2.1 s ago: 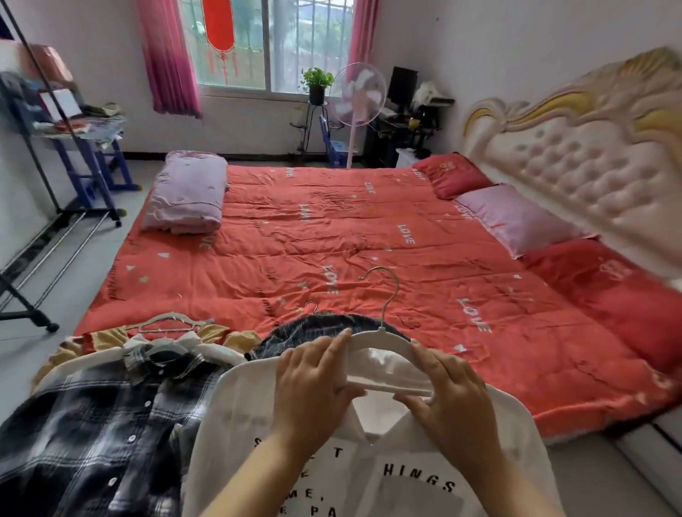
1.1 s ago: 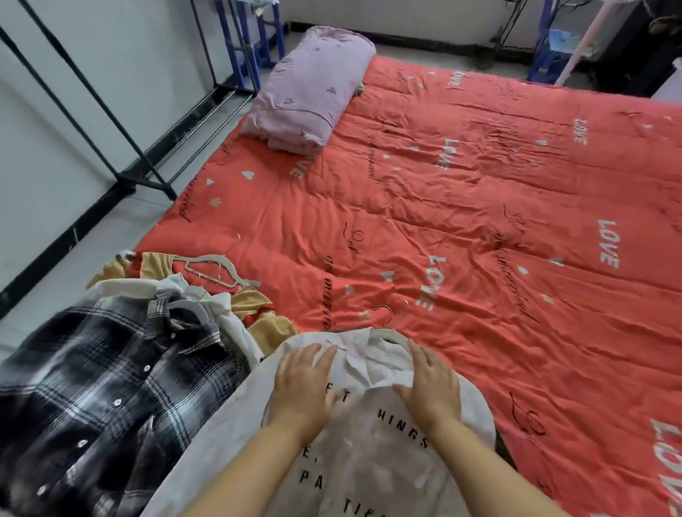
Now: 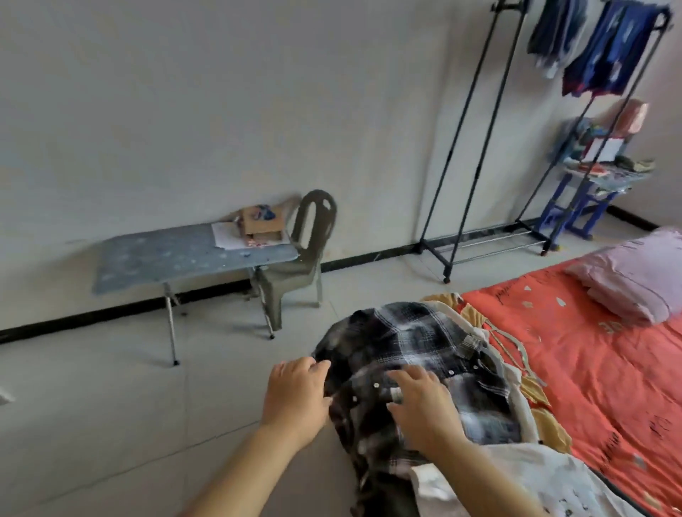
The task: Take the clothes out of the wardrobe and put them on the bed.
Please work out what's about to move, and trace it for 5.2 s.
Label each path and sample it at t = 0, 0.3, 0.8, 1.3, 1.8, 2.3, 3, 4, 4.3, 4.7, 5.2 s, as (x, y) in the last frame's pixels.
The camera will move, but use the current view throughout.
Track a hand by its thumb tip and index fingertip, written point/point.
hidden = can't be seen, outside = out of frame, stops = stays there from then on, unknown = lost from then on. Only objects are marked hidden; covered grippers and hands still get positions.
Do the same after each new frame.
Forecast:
left hand: (333, 386)/(332, 352) (73, 401)/(63, 367) outside outside unknown
right hand: (385, 394)/(382, 361) (137, 385)/(132, 347) outside outside outside unknown

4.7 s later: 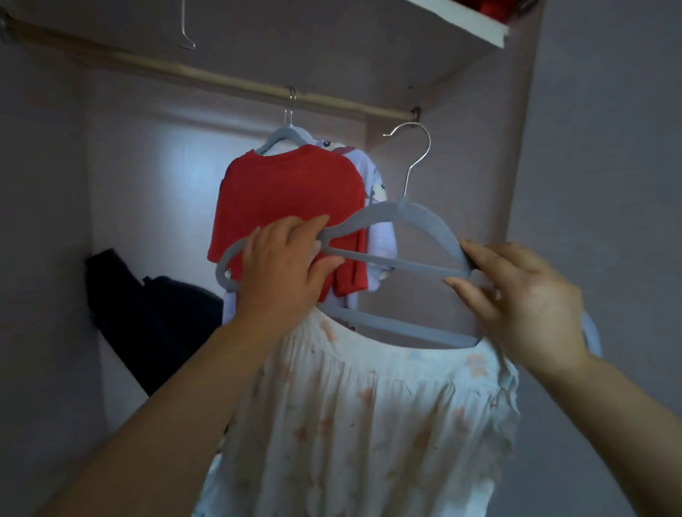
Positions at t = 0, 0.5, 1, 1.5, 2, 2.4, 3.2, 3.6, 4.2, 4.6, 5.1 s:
cream floral sleeveless dress on hanger: (368, 442) outside hidden hidden hidden hidden hidden hidden hidden hidden hidden
left hand: (335, 253)/(320, 224) outside/(567, 457) unknown

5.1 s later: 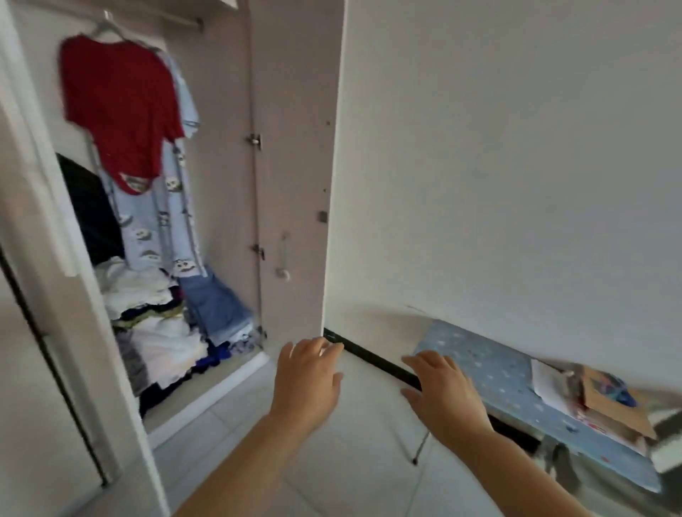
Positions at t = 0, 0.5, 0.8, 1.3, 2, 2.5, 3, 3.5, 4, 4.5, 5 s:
red short-sleeved bodysuit on hanger: (123, 107) (123, 107) (123, 107) (123, 107) (123, 107) (138, 109) (133, 103) (142, 125) (192, 179) (249, 213) (336, 250)
left hand: (344, 359)/(346, 327) (243, 253)/(236, 235) (214, 214)/(207, 201) (176, 158)/(170, 145) (138, 94)/(123, 75) (107, 65)/(94, 46) (96, 55)/(85, 34) (107, 61)/(93, 42) (172, 129)/(168, 120) (241, 171)/(241, 162) (349, 219)/(358, 211)
right hand: (398, 379)/(398, 343) (269, 255)/(262, 240) (235, 218)/(227, 203) (192, 161)/(185, 146) (141, 78)/(134, 67) (108, 39)/(105, 21) (116, 28)/(114, 18) (136, 69)/(129, 53) (190, 128)/(186, 117) (258, 172)/(258, 162) (368, 235)/(374, 218)

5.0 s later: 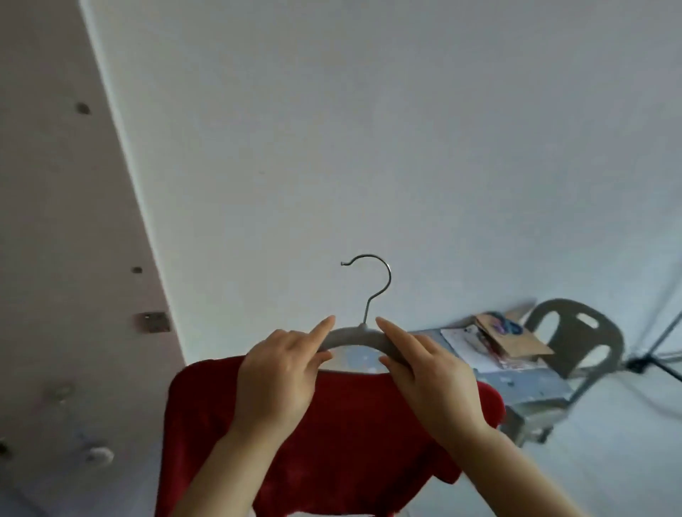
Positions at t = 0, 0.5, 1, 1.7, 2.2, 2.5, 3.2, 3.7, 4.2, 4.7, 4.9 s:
red short-sleeved bodysuit on hanger: (341, 448) outside hidden hidden hidden hidden hidden hidden hidden hidden hidden
left hand: (333, 351)/(335, 317) outside unknown
right hand: (379, 360)/(378, 319) outside unknown

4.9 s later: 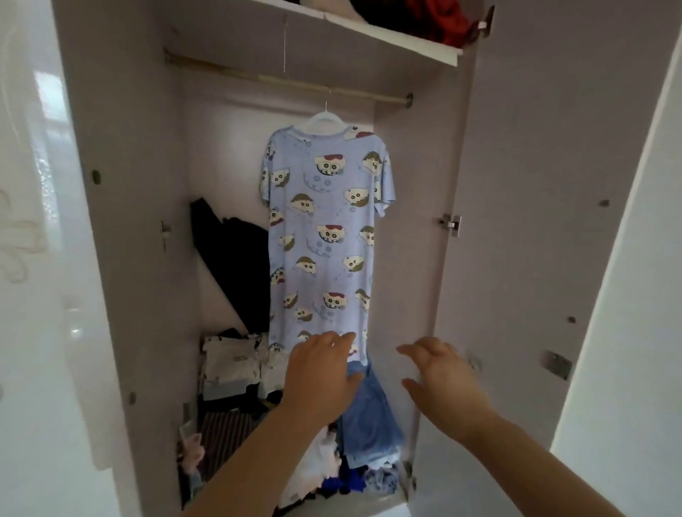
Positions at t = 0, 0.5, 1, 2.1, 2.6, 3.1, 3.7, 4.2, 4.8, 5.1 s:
light blue cartoon-print nightshirt on hanger: (323, 240) (323, 240) (323, 240) (314, 204) (337, 262) (407, 340) outside hidden hidden hidden
left hand: (364, 357)/(357, 321) (329, 246)/(324, 228) (321, 178)/(320, 160) (314, 140)/(308, 122) (325, 191)/(328, 174) (386, 243)/(399, 224) outside unknown
right hand: (403, 370)/(393, 336) (345, 246)/(341, 227) (338, 161)/(333, 145) (332, 122)/(328, 106) (353, 185)/(348, 170) (430, 247)/(427, 226) outside unknown

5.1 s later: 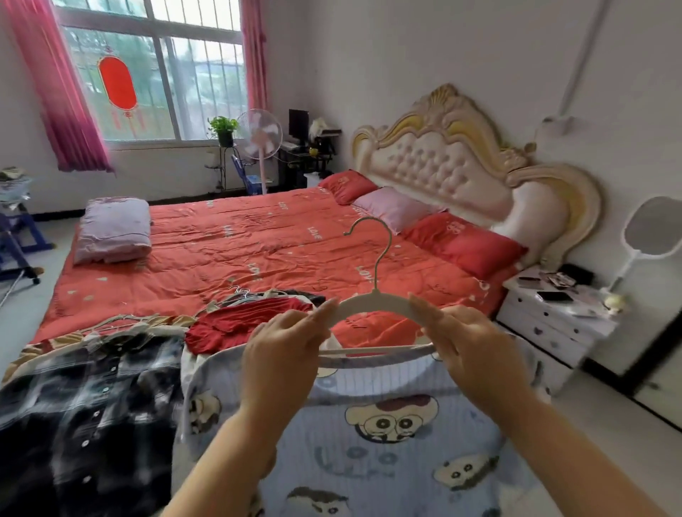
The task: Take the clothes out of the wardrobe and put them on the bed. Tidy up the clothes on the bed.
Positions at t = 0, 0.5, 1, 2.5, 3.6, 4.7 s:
light blue cartoon-print nightshirt on hanger: (368, 448) (412, 333) (415, 272) (366, 251) (354, 290) (354, 290)
left hand: (324, 326)/(334, 292) (386, 259)/(394, 240) (390, 221)/(395, 202) (337, 224)/(334, 217) (329, 255)/(323, 253) (259, 300)/(252, 293)
right hand: (426, 327)/(415, 285) (450, 254)/(441, 232) (433, 215)/(425, 203) (361, 213)/(354, 210) (346, 255)/(340, 254) (279, 279)/(272, 280)

